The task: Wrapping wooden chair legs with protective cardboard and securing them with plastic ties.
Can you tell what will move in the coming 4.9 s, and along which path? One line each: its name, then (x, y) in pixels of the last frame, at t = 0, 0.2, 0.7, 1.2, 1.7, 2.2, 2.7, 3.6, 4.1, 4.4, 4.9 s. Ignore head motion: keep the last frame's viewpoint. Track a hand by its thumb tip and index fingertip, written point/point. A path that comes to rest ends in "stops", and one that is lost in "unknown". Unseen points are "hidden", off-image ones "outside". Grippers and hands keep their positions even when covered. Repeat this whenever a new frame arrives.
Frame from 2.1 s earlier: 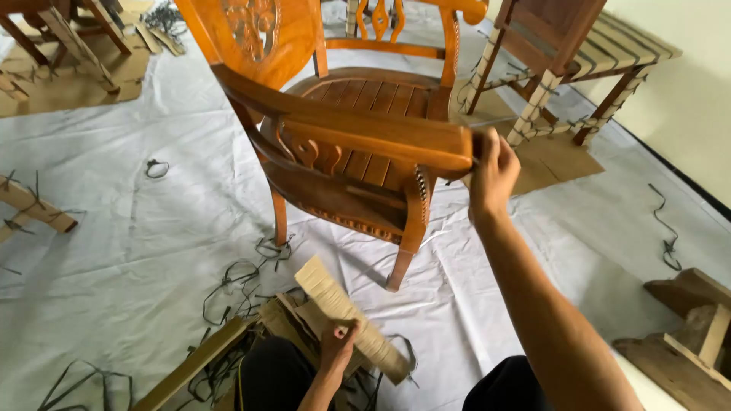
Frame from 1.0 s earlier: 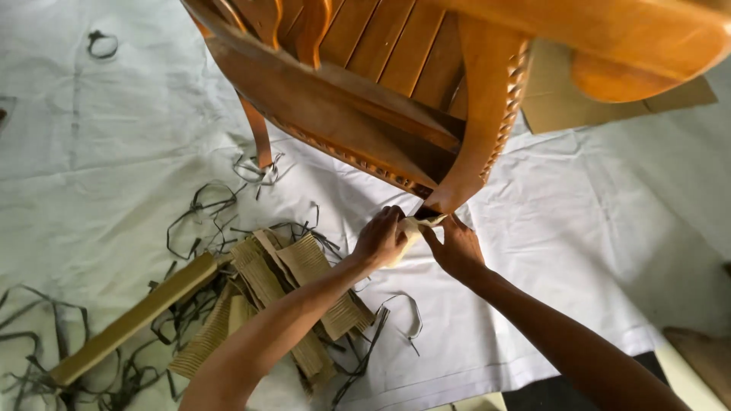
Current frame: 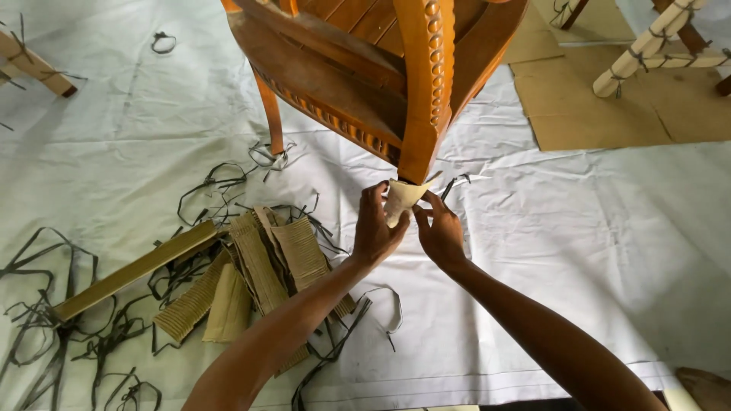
pale cardboard wrapping strip: (401, 200) (402, 202) (403, 204) (402, 203) (400, 203) (403, 195) (396, 214) stops
short black plastic tie: (452, 184) (451, 180) (438, 185) hidden hidden hidden (401, 178) (406, 186) (403, 189) (406, 189) (401, 184)
left hand: (408, 212)/(385, 184) (416, 206)/(395, 187) (415, 200)/(404, 172) (416, 199)/(405, 172) (415, 201)/(404, 175) (410, 203)/(390, 168) (397, 177)/(395, 163) (394, 188)/(387, 192) (394, 191)/(391, 193) (399, 202)/(399, 198) (405, 221)/(399, 222)
right hand: (416, 209)/(421, 191) (423, 200)/(423, 185) (403, 210)/(416, 202) (459, 207)/(462, 197) (430, 195)/(438, 159) (395, 185)/(409, 168) (394, 186)/(406, 169) (396, 188)/(424, 169) (415, 213)/(416, 205) (411, 213)/(406, 199) (413, 196)/(408, 187)

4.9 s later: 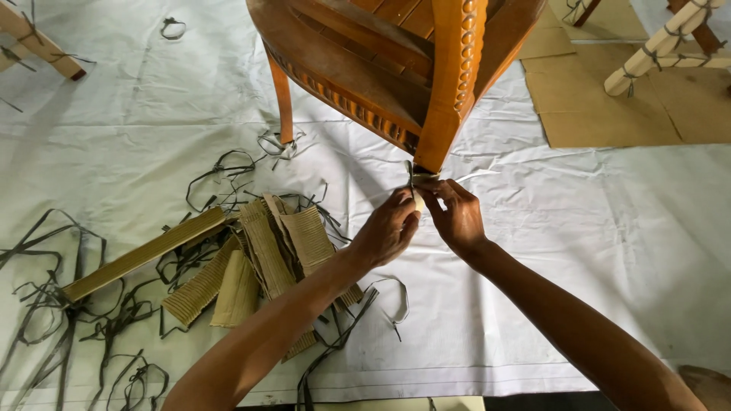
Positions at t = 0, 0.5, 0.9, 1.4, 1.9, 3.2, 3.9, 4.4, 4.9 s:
left hand: (417, 217)/(412, 217) (424, 209)/(412, 213) (406, 199)/(415, 182) (411, 198)/(404, 201) (408, 186)/(413, 187) (382, 159)/(389, 171) (415, 182)/(412, 185) (414, 182)/(411, 182) (411, 177)/(411, 183)
right hand: (426, 191)/(421, 182) (422, 204)/(414, 189) (430, 204)/(416, 194) (422, 203)/(420, 193) (427, 197)/(432, 190) (428, 190)/(434, 191) (429, 191)/(427, 191) (426, 192)/(422, 194) (414, 198)/(407, 200)

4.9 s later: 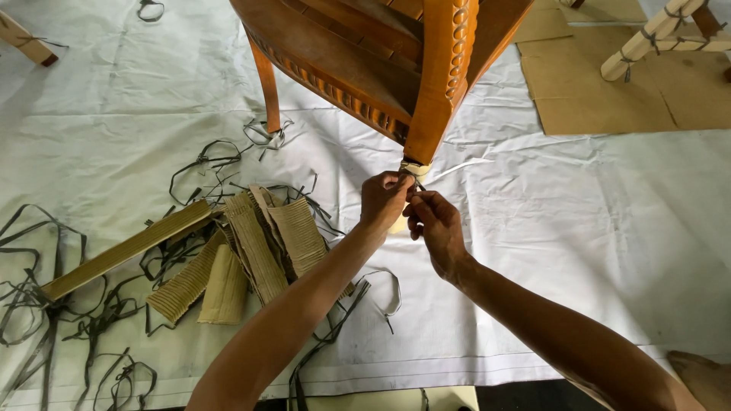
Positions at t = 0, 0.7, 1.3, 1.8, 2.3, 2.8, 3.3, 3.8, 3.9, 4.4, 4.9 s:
short black plastic tie: (397, 289) (397, 289) (397, 289) (397, 289) (397, 289) (397, 289) (397, 289) (441, 220) (449, 205) (404, 162) (413, 204)
left hand: (411, 175)/(411, 182) (412, 180)/(414, 187) (413, 182)/(411, 187) (418, 188)/(416, 177) (410, 174)/(403, 173) (376, 207)/(370, 197) (351, 271)/(348, 267) (352, 221)/(348, 210) (367, 202)/(367, 187) (383, 163)/(390, 162) (400, 189)/(397, 194)
right hand: (414, 198)/(407, 200) (414, 197)/(406, 199) (421, 191)/(417, 187) (424, 183)/(419, 184) (442, 179)/(440, 185) (430, 234)/(432, 235) (389, 277)/(386, 252) (444, 206)/(450, 208) (459, 181)/(462, 183) (434, 171)/(432, 170) (415, 220)/(417, 217)

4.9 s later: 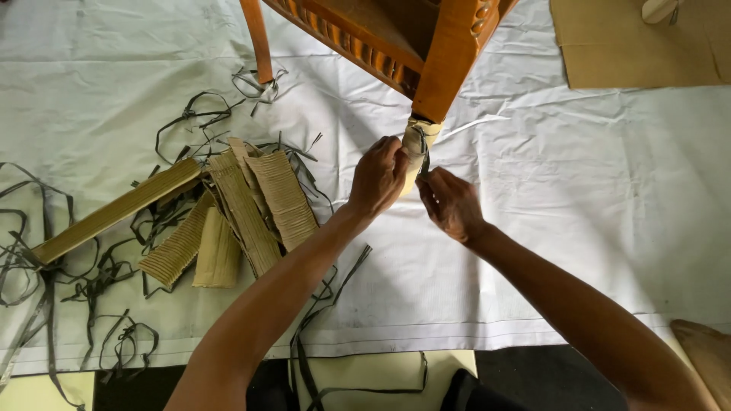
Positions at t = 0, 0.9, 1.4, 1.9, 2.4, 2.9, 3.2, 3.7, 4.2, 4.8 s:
short black plastic tie: (420, 169) (403, 171) (402, 181) (412, 163) (407, 172) (402, 155) (400, 156) (396, 153) (403, 156) (408, 153)
left hand: (405, 150)/(401, 156) (409, 154)/(414, 162) (402, 159)/(411, 165) (384, 149)/(393, 158) (399, 162)/(404, 165) (404, 186)/(397, 190) (412, 184)/(407, 179) (403, 184)/(403, 182) (400, 156)/(405, 153) (411, 149)/(399, 170)
right hand: (419, 185)/(423, 182) (397, 195)/(397, 184) (422, 171)/(419, 151) (418, 180)/(413, 169) (417, 186)/(410, 175) (412, 163)/(416, 156) (410, 167)/(407, 152) (403, 163)/(400, 158) (409, 169)/(406, 164) (416, 161)/(418, 154)

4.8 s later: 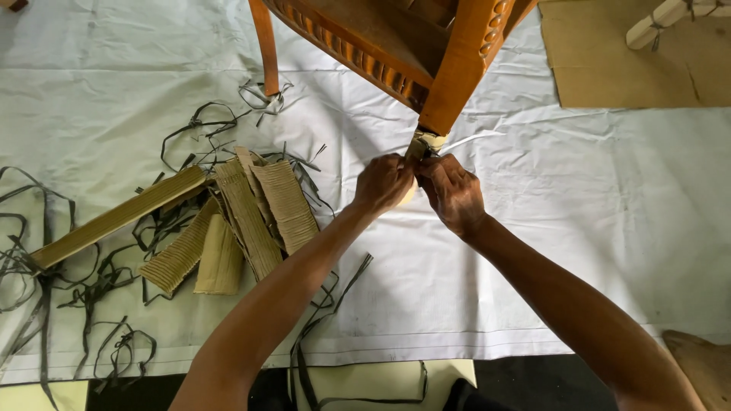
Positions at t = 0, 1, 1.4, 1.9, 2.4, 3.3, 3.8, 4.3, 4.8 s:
left hand: (414, 160)/(402, 180) (388, 142)/(390, 165) (383, 136)/(391, 154) (399, 143)/(388, 154) (406, 149)/(391, 153) (420, 154)/(418, 163) (422, 163)/(419, 164) (422, 164)/(417, 165) (419, 166)/(417, 171)
right hand: (421, 171)/(423, 164) (439, 174)/(446, 176) (423, 194)/(419, 181) (447, 187)/(450, 179) (434, 166)/(451, 150) (421, 171)/(410, 175) (425, 172)/(442, 161) (433, 167)/(435, 164) (429, 162)/(435, 162)

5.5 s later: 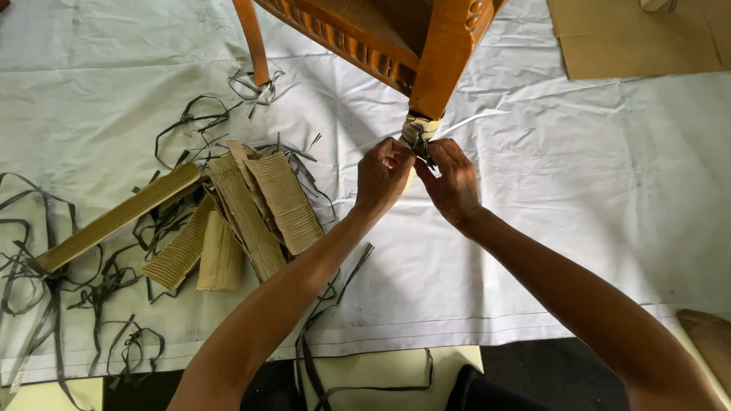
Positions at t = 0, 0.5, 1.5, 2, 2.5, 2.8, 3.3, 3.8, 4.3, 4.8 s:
long black plastic tie: (306, 322) (306, 322) (306, 322) (306, 322) (338, 306) (349, 312) (333, 302) (395, 273) (380, 276) (352, 314)
wide corrugated cardboard piece: (287, 202) (287, 202) (287, 202) (287, 202) (287, 202) (287, 202) (287, 202) (288, 191) (157, 229) (238, 228)
long corrugated cardboard strip: (249, 225) (249, 225) (249, 225) (249, 225) (249, 225) (249, 225) (249, 225) (249, 225) (195, 219) (173, 254)
left hand: (413, 151)/(409, 158) (418, 155)/(410, 151) (370, 175)/(362, 166) (344, 228)/(341, 221) (375, 220)/(371, 234) (388, 232)/(392, 227) (370, 193)/(377, 207) (328, 241)/(322, 221) (204, 298)/(212, 262) (244, 198)/(254, 157)
right hand: (418, 160)/(422, 150) (417, 153)/(421, 150) (444, 186)/(454, 173) (377, 281)/(355, 267) (380, 227)/(379, 222) (400, 213)/(402, 208) (377, 242)/(372, 229) (392, 233)/(388, 240) (393, 252)/(385, 249) (354, 292)/(348, 275)

